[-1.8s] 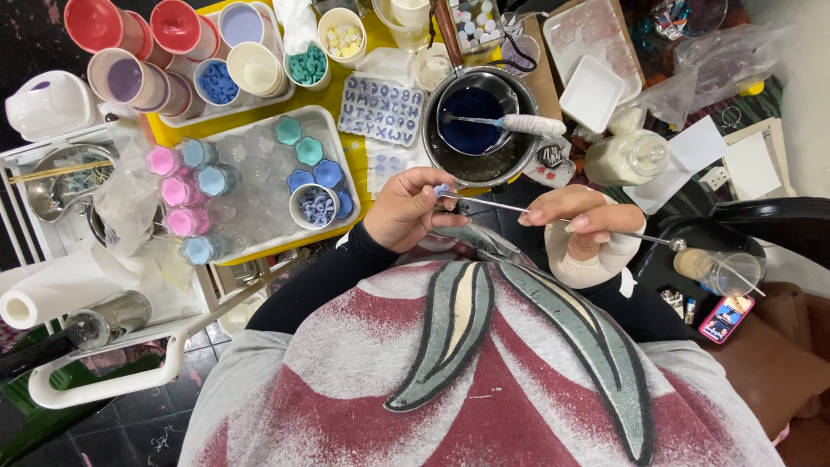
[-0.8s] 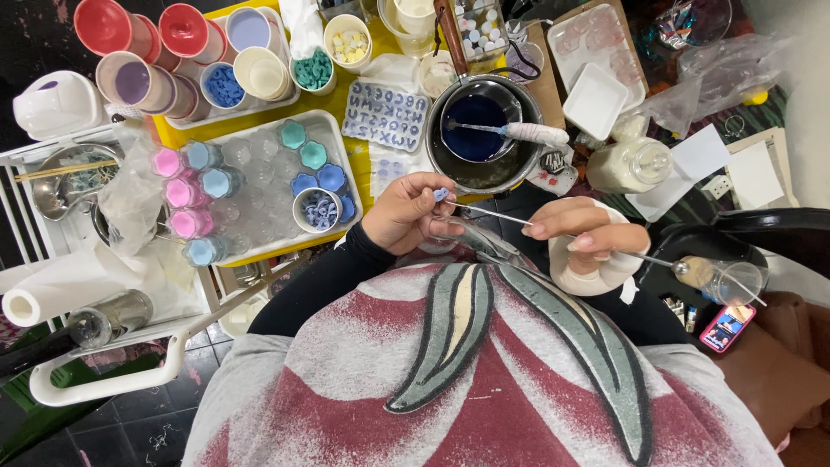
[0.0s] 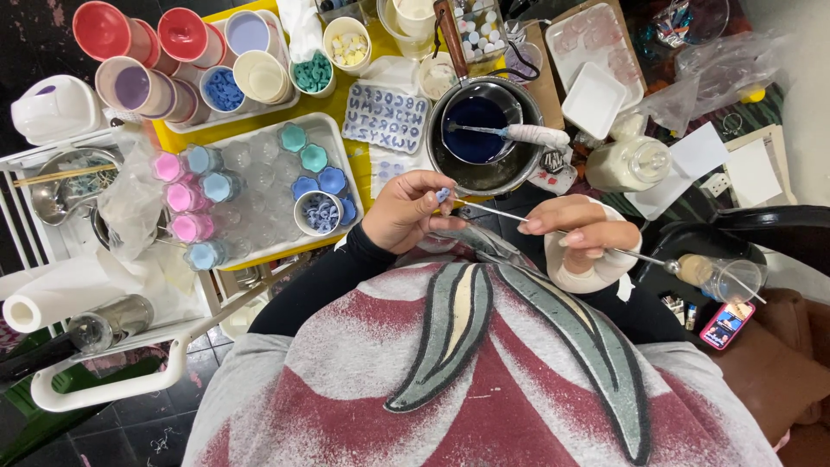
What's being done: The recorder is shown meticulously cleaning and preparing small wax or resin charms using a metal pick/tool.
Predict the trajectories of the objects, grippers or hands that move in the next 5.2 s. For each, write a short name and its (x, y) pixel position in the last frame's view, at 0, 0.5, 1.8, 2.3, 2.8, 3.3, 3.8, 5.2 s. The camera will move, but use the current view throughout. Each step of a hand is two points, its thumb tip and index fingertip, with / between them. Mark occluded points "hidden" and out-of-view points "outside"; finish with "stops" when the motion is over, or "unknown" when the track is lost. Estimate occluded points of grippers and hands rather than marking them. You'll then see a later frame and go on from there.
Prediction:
long metal pick with ball end: (559, 231) (566, 236) (593, 194) (515, 176) (491, 165) (500, 170) (503, 176) (492, 169)
small translucent silicone mold: (388, 174) (388, 174) (388, 174) (388, 174) (388, 174) (388, 174) (384, 179) (359, 181)
left hand: (433, 194)/(448, 185) (436, 196)/(448, 181) (447, 194)/(449, 168) (437, 192)/(426, 160) (369, 192)/(356, 170) (341, 199)/(336, 194) (400, 191)/(383, 172) (382, 193)/(358, 159)
right hand: (592, 246)/(571, 233) (604, 259)/(584, 236) (635, 227)/(628, 204) (514, 194)/(512, 194) (468, 197)/(469, 188) (474, 200)/(478, 190) (477, 200)/(481, 195) (468, 188)/(459, 172)

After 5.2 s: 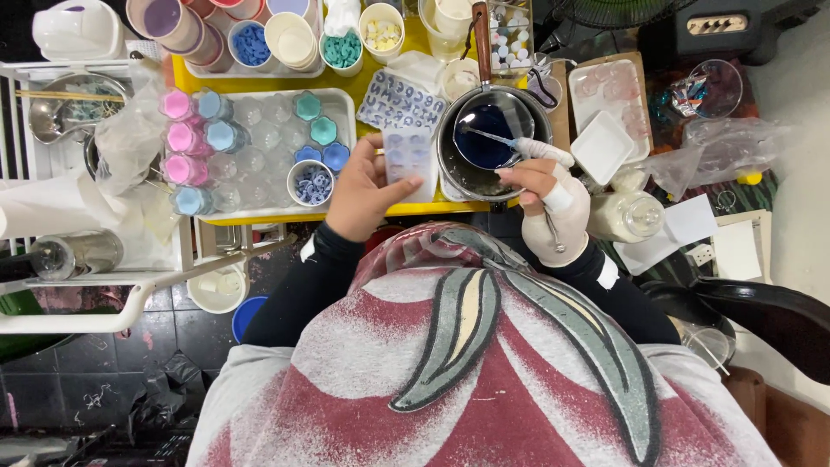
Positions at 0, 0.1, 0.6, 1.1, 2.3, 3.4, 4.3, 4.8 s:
long metal pick with ball end: (539, 179) (532, 167) (554, 139) (558, 150) (565, 146) (538, 142) (634, 187) (596, 185)
small blue wax charm: hidden hidden hidden hidden (533, 158) (492, 182) (469, 161) (475, 164)
small translucent silicone mold: (407, 161) (424, 163) (473, 157) (479, 166) (422, 170) hidden hidden hidden
left hand: (417, 181)/(400, 142) (432, 185)/(416, 140) (472, 183)/(452, 129) (471, 194)/(475, 171) (417, 187)/(413, 148) (482, 213)/(489, 164) (462, 169)/(475, 149) (467, 174)/(472, 134)
right hand: (513, 191)/(506, 175) (508, 190)/(502, 174) (479, 175)/(499, 133) (483, 179)/(501, 147) (544, 152)/(534, 154) (493, 173)/(503, 174) (644, 199)/(609, 170) (614, 188)/(629, 175)

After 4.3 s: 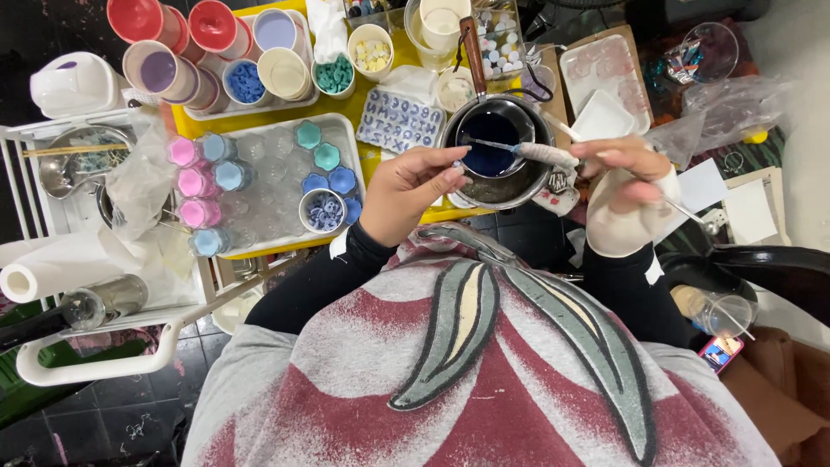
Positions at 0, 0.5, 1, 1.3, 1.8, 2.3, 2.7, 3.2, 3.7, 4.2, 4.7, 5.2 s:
long metal pick with ball end: (625, 170) (588, 172) (593, 173) (606, 170) (503, 180) (513, 171) (504, 183) (530, 185) (541, 185) (532, 184) (528, 171) (515, 159)
small blue wax charm: (459, 165) (465, 167) (473, 174) (470, 172) (469, 205) hidden hidden hidden hidden hidden hidden hidden
small translucent silicone mold: hidden hidden hidden hidden hidden (412, 182) (412, 182) (412, 182) (412, 182) (413, 184) (408, 183) (442, 183)
left hand: (453, 174)/(463, 152) (459, 178)/(458, 137) (467, 187)/(467, 142) (461, 185)/(462, 143) (458, 215)/(442, 138) (377, 195)/(358, 145) (331, 203)/(314, 178) (410, 191)/(411, 163) (402, 199)/(407, 163) (409, 203)/(408, 172) (414, 188)/(415, 170) (450, 190)/(456, 165)
right hand: (637, 181)/(598, 156) (605, 173)/(619, 158) (611, 168)/(619, 157) (620, 172)/(624, 159) (467, 221)/(461, 191) (466, 212)/(477, 171) (465, 210)/(471, 187) (497, 191)/(496, 186) (510, 184)/(508, 183) (502, 184)/(499, 182) (489, 180)/(489, 168) (459, 186)/(461, 150)

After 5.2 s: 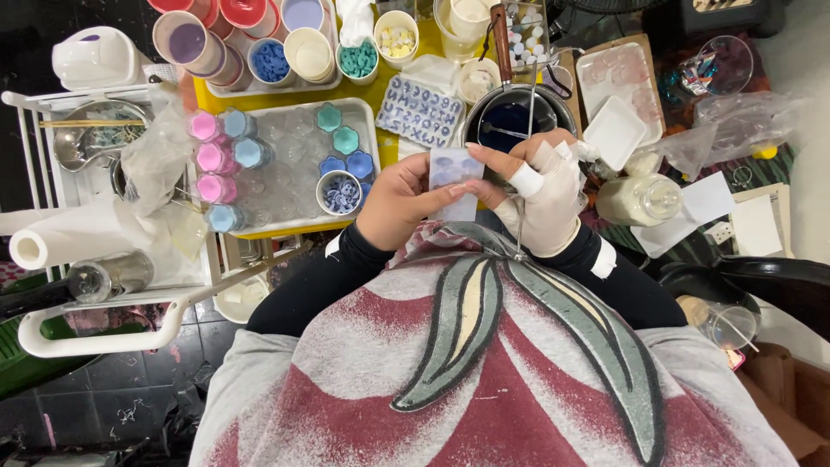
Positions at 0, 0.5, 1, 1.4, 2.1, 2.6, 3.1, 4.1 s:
long metal pick with ball end: (527, 162) (535, 165) (530, 166) (527, 164) (530, 164) (527, 169) (527, 169) (549, 126)
small translucent silicone mold: (454, 182) (465, 184) (463, 189) (462, 187) (467, 182) (472, 180) (472, 180) (440, 187)
left hand: (458, 190)/(465, 164) (464, 194)/(466, 182) (463, 201)/(460, 189) (465, 194)/(470, 176) (472, 193)/(472, 180) (472, 192)/(475, 176) (473, 192)/(476, 174) (439, 187)/(447, 173)
right hand: (468, 186)/(473, 149) (474, 188)/(482, 152) (472, 192)/(480, 158) (470, 190)/(477, 156) (483, 180)/(489, 152) (490, 184)/(492, 154) (491, 177)/(492, 156) (510, 147)/(516, 142)

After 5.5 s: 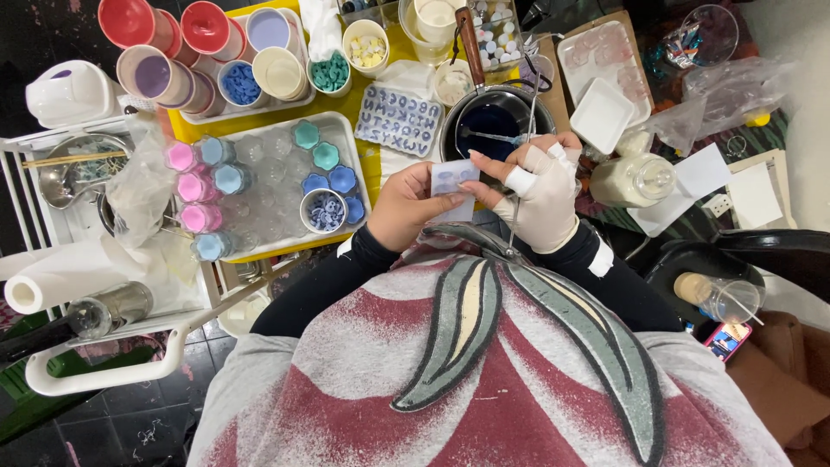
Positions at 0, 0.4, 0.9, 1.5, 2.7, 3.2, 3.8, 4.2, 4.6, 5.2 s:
long metal pick with ball end: (525, 158) (518, 158) (512, 154) (509, 162) (510, 155) (527, 144) (518, 156) stops
small translucent silicone mold: (453, 187) (455, 187) (454, 181) (454, 183) (455, 178) (442, 174) stops
left hand: (458, 198)/(460, 179) (460, 198)/(460, 186) (462, 197)/(460, 186) (460, 195)/(449, 185) (458, 188)/(454, 171) (450, 180)/(449, 155) (459, 179)/(443, 154) stops
right hand: (468, 187)/(473, 156) (465, 190)/(472, 158) (466, 183)/(470, 160) (469, 191)/(468, 164) (477, 181)/(473, 155) (488, 177)/(485, 153) (473, 171)/(476, 158) (472, 178)/(480, 167) (473, 178)/(480, 168) (477, 172)/(481, 163)

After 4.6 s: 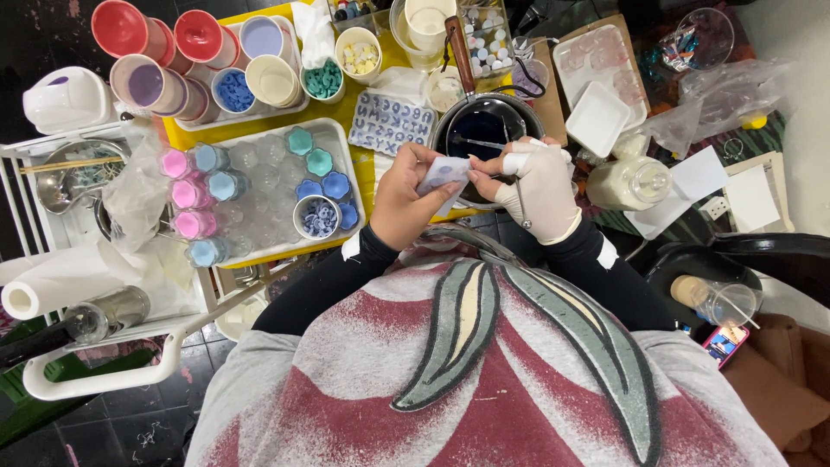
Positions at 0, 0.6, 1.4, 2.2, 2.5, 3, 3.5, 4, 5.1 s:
long metal pick with ball end: (514, 161) (518, 157) (530, 150) (537, 201) (537, 197) (539, 196) (540, 196) (546, 200) (559, 219)
small translucent silicone mold: (445, 179) (446, 179) (444, 171) (449, 162) (453, 165) (454, 164) (458, 167) (455, 166) (437, 163)
left hand: (457, 185)/(438, 164) (457, 179)/(440, 159) (451, 177)/(433, 146) (453, 173)/(446, 121) (459, 178)/(457, 126) (460, 176)/(457, 127) (461, 178)/(456, 128) (457, 176)/(449, 126) (441, 170)/(423, 121)
right hand: (472, 181)/(478, 171) (476, 175)/(479, 166) (489, 158)/(493, 143) (550, 205)/(527, 200) (545, 195)/(525, 195) (549, 191)/(530, 195) (548, 192)/(529, 194) (555, 194)/(538, 194) (582, 211)/(555, 208)

